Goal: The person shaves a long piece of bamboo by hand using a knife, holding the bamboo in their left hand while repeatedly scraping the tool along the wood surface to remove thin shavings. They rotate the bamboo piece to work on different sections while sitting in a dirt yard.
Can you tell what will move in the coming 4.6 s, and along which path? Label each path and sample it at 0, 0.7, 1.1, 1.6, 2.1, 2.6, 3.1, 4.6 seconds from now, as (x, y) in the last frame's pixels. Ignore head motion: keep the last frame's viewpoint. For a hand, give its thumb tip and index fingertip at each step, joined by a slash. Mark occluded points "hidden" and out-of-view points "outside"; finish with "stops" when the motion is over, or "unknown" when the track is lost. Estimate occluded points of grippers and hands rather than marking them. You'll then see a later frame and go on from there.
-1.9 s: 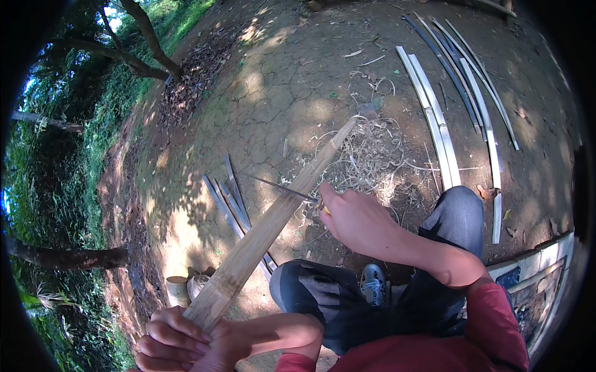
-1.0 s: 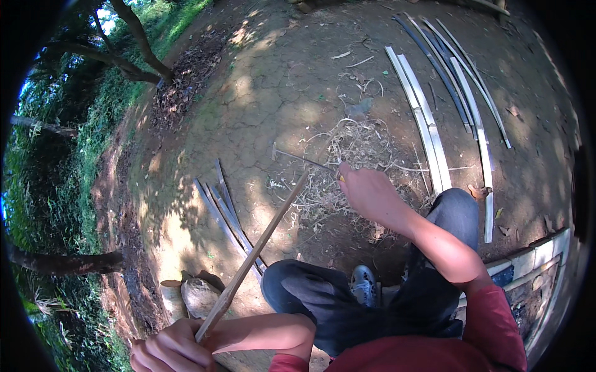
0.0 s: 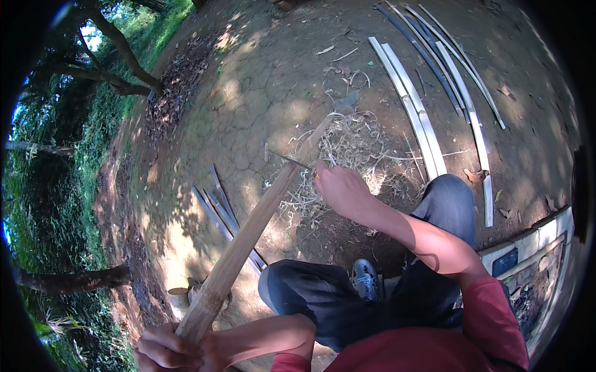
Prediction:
long tan bamboo strip: (258, 221) (244, 227) (237, 233) (240, 231) (231, 238) (232, 237) (225, 234) (237, 237)
knife with yellow handle: (305, 167) (291, 177) (287, 180) (324, 154) (299, 168) (314, 158) (296, 171) (324, 153)
left hand: outside outside (120, 368)/(163, 370) (115, 354)/(157, 360) outside/(171, 365) outside/(171, 365) (117, 346)/(146, 351) (122, 358)/(163, 360)
right hand: (317, 180)/(324, 173) (310, 192)/(317, 181) (306, 193)/(313, 181) (337, 168)/(341, 163) (312, 182)/(320, 172) (321, 173)/(327, 168) (306, 185)/(315, 175) (337, 167)/(338, 164)

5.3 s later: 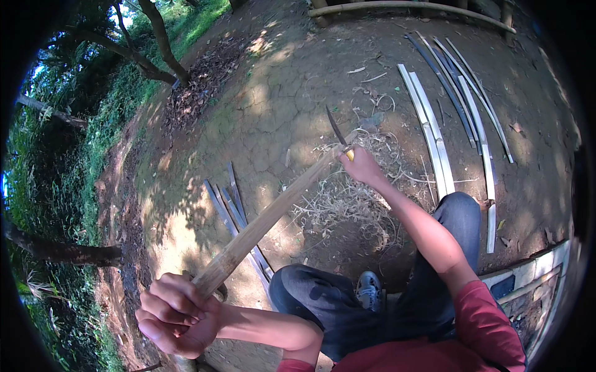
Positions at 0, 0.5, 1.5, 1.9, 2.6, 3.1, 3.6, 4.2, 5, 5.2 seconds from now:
long tan bamboo strip: (272, 215) (281, 227) (260, 221) (266, 216) (272, 213) (261, 229) (261, 240) (243, 251) (236, 258) (236, 261)
knife with yellow handle: (341, 139) (348, 129) (284, 190) (271, 224) (290, 210) (291, 224) (317, 206) (294, 238) (285, 240) (283, 243)
left hand: (137, 326)/(174, 331) (198, 367)/(191, 349) (123, 299)/(159, 312) (123, 299)/(167, 321) (139, 302)/(153, 300) (138, 314)/(141, 303) (127, 329)/(129, 317) (130, 337)/(133, 323) (135, 335)/(168, 345) (137, 343)/(170, 351)
right hand: (343, 158)/(351, 158) (334, 150)/(340, 152) (301, 207)/(307, 198) (302, 248)/(305, 230) (312, 228)/(316, 215) (314, 239)/(318, 226) (330, 227)/(335, 212) (314, 257)/(317, 241) (306, 261)/(309, 245) (298, 263)/(306, 250)

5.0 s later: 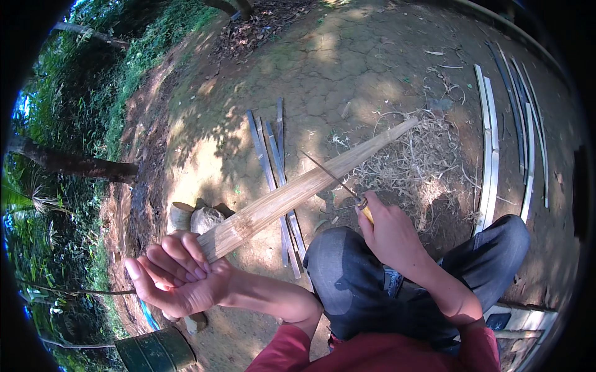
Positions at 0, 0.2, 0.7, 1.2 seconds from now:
long tan bamboo strip: (304, 187) (305, 191) (321, 196) (334, 196)
knife with yellow handle: (346, 187) (346, 188) (374, 181) (388, 169)
left hand: (128, 270)/(172, 290) (128, 282)/(173, 298) (145, 300)/(181, 304) (147, 311)/(186, 323)
right hand: (363, 217)/(370, 200) (359, 216)/(368, 204) (377, 205)/(382, 200) (389, 191)/(396, 186)

